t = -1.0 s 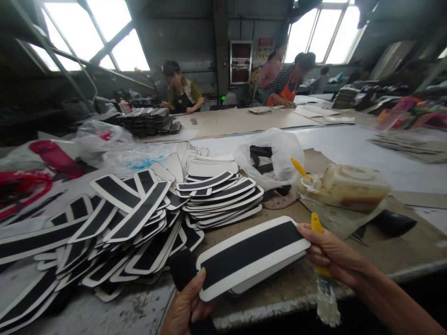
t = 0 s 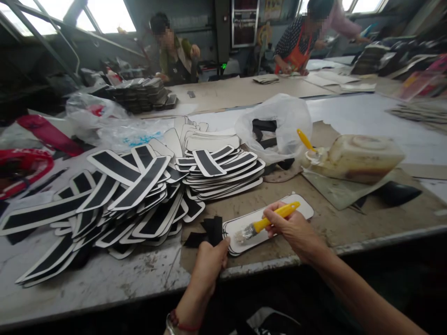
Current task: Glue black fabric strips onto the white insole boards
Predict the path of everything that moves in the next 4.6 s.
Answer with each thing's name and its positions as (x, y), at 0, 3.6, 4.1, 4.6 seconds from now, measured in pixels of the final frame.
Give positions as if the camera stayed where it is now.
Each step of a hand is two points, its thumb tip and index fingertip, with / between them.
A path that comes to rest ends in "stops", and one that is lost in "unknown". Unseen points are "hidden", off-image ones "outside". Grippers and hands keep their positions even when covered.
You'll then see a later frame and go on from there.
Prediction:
yellow-handled glue brush: (267, 221) (301, 230) (352, 227) (309, 223)
black fabric strip: hidden (279, 222) (330, 228) (295, 234)
right hand: (267, 208)/(268, 215) (287, 202)/(280, 213) (320, 205)/(322, 220) (286, 221)/(299, 234)

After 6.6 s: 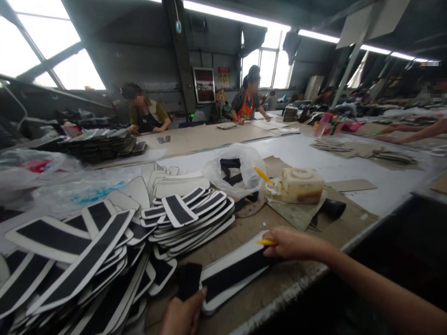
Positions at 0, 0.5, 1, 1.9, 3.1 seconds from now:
yellow-handled glue brush: (271, 243) (270, 235) (270, 237) (276, 231) (294, 236)
bundle of black fabric strips: hidden (189, 283) (190, 283) (191, 282) (165, 296)
white insole board: (239, 270) (239, 270) (239, 270) (239, 270) (245, 259)
black fabric strip: (239, 271) (241, 270) (240, 272) (241, 271) (244, 259)
right hand: (267, 257)/(267, 256) (266, 244)/(270, 241) (264, 244)/(270, 243) (271, 239)/(277, 235) (271, 231)/(280, 239)

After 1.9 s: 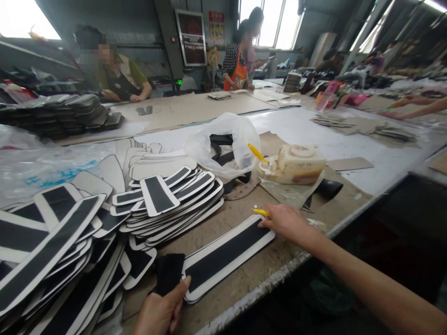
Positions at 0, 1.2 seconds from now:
yellow-handled glue brush: (267, 214) (289, 225)
bundle of black fabric strips: (169, 274) (133, 299)
left hand: (192, 272)/(174, 317) (158, 285)/(149, 331)
right hand: (262, 222)/(268, 218) (263, 219)/(271, 226)

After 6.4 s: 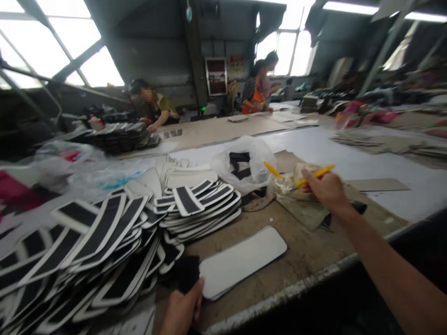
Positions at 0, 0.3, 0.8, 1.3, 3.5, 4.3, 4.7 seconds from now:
yellow-handled glue brush: (309, 178) (258, 247) (233, 260) (276, 235) (267, 306) (286, 226) (221, 252)
bundle of black fabric strips: (186, 274) (185, 281) (183, 282) (185, 280) (223, 304) outside (176, 282)
black fabric strip: hidden hidden hidden hidden hidden (286, 277) (241, 268)
left hand: (204, 278)/(204, 301) (202, 282)/(200, 314) (201, 290)/(198, 316) (202, 286)/(200, 317) (246, 307)/outside outside (198, 280)/(199, 292)
right hand: (299, 174)/(301, 182) (258, 235)/(256, 241) (227, 252)/(232, 259) (270, 232)/(273, 235) (231, 304)/(244, 309) (262, 228)/(268, 230) (212, 264)/(221, 268)

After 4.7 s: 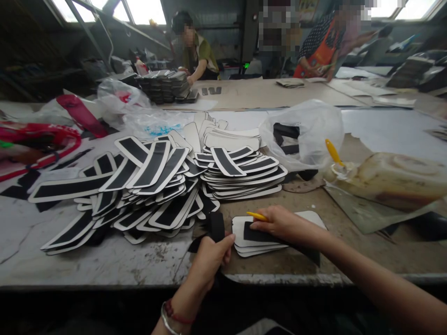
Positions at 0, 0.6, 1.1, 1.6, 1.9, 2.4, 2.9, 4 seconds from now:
yellow-handled glue brush: (261, 218) (245, 220) (246, 221) (320, 213) (314, 212) (311, 212) (310, 214) (340, 209)
bundle of black fabric strips: (215, 228) (220, 224) (224, 220) (226, 220) (226, 222) (228, 221) (227, 221) (219, 225)
black fabric strip: (283, 240) (279, 239) (277, 239) (273, 228) (268, 229) (265, 230) (265, 230) (280, 228)
left hand: (236, 234)/(234, 243) (237, 234)/(233, 246) (238, 230)/(233, 248) (241, 231)/(234, 251) (242, 231)/(232, 252) (244, 229)/(232, 251) (245, 230)/(231, 251) (238, 233)/(236, 243)
right hand: (252, 225)/(258, 231) (243, 226)/(244, 225) (248, 231)/(249, 225) (312, 218)/(315, 223) (307, 217)/(311, 219) (304, 219)/(308, 217) (303, 218)/(309, 217) (319, 209)/(318, 212)

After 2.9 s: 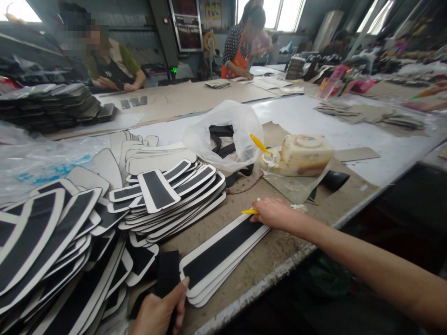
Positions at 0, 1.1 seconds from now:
yellow-handled glue brush: (257, 212) (273, 201)
bundle of black fabric strips: (168, 274) (157, 286)
left hand: (191, 274)/(181, 311) (184, 283)/(186, 296)
right hand: (252, 219)/(257, 214) (258, 209)/(260, 210)

